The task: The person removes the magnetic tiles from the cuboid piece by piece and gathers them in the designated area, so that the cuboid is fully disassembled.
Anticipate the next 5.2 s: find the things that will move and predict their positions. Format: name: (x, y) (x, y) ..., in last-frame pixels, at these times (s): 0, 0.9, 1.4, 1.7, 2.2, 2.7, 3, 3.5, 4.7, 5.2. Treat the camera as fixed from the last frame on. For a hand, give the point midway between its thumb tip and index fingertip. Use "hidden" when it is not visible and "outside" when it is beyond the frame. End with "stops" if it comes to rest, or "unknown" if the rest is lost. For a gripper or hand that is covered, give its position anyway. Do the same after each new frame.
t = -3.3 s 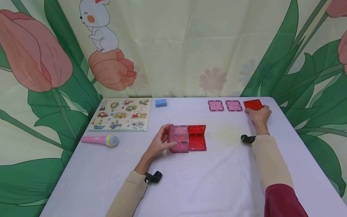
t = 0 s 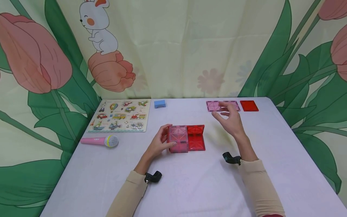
red square magnetic tile: (196, 130) (196, 130) (195, 130) (196, 130) (195, 130) (195, 129) (195, 129) (196, 128) (201, 122) (206, 118)
right hand: (218, 108) (201, 121) (197, 130) (199, 131) (200, 130) (200, 130) (200, 130) (201, 129) (206, 124) (211, 119)

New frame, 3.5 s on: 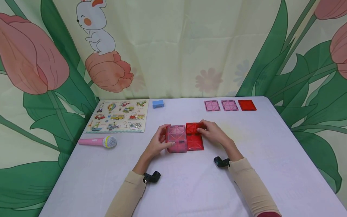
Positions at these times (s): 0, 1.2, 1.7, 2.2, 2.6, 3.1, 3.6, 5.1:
red square magnetic tile: (195, 128) (199, 122) (205, 118) (212, 118) (215, 119) stops
right hand: (199, 129) (204, 123) (210, 119) (219, 116) (223, 116) (223, 119) (222, 120) (223, 122)

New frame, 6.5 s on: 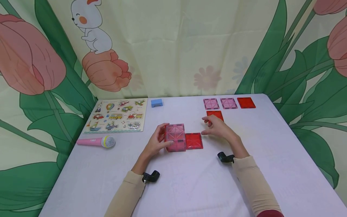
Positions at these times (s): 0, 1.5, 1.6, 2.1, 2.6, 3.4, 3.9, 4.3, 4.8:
red square magnetic tile: (194, 140) (194, 141) (194, 141) (194, 139) (194, 137) (200, 128) (211, 118) (223, 113) (233, 112)
right hand: (204, 126) (198, 141) (198, 141) (198, 139) (198, 136) (208, 125) (220, 116) (233, 111) (242, 111)

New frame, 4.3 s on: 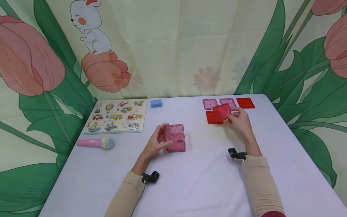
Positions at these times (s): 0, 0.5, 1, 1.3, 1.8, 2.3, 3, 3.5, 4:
red square magnetic tile: (222, 113) (232, 112) stops
right hand: (232, 111) (241, 111) (244, 113) (244, 115) (240, 119) (239, 118) (237, 118) (239, 120) (240, 116)

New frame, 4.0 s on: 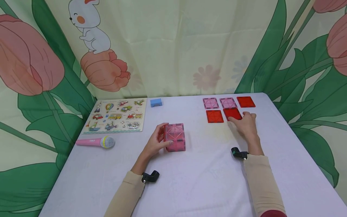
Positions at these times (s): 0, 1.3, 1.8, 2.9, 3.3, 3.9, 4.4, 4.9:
pink square magnetic tile: (175, 132) (175, 132) (175, 132) (175, 133) (175, 132) (176, 130) (177, 130) (180, 124)
right hand: (240, 116) (211, 111) (195, 118) (184, 132) (184, 133) (184, 132) (185, 131) (188, 125)

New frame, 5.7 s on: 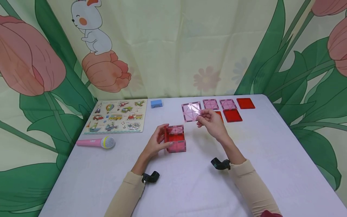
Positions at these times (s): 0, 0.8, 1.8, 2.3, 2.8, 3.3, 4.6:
pink square magnetic tile: (192, 112) (212, 103) (244, 104) (253, 111) (253, 117) stops
right hand: (200, 115) (221, 105) (254, 104) (264, 110) (265, 115) (263, 118) (262, 113)

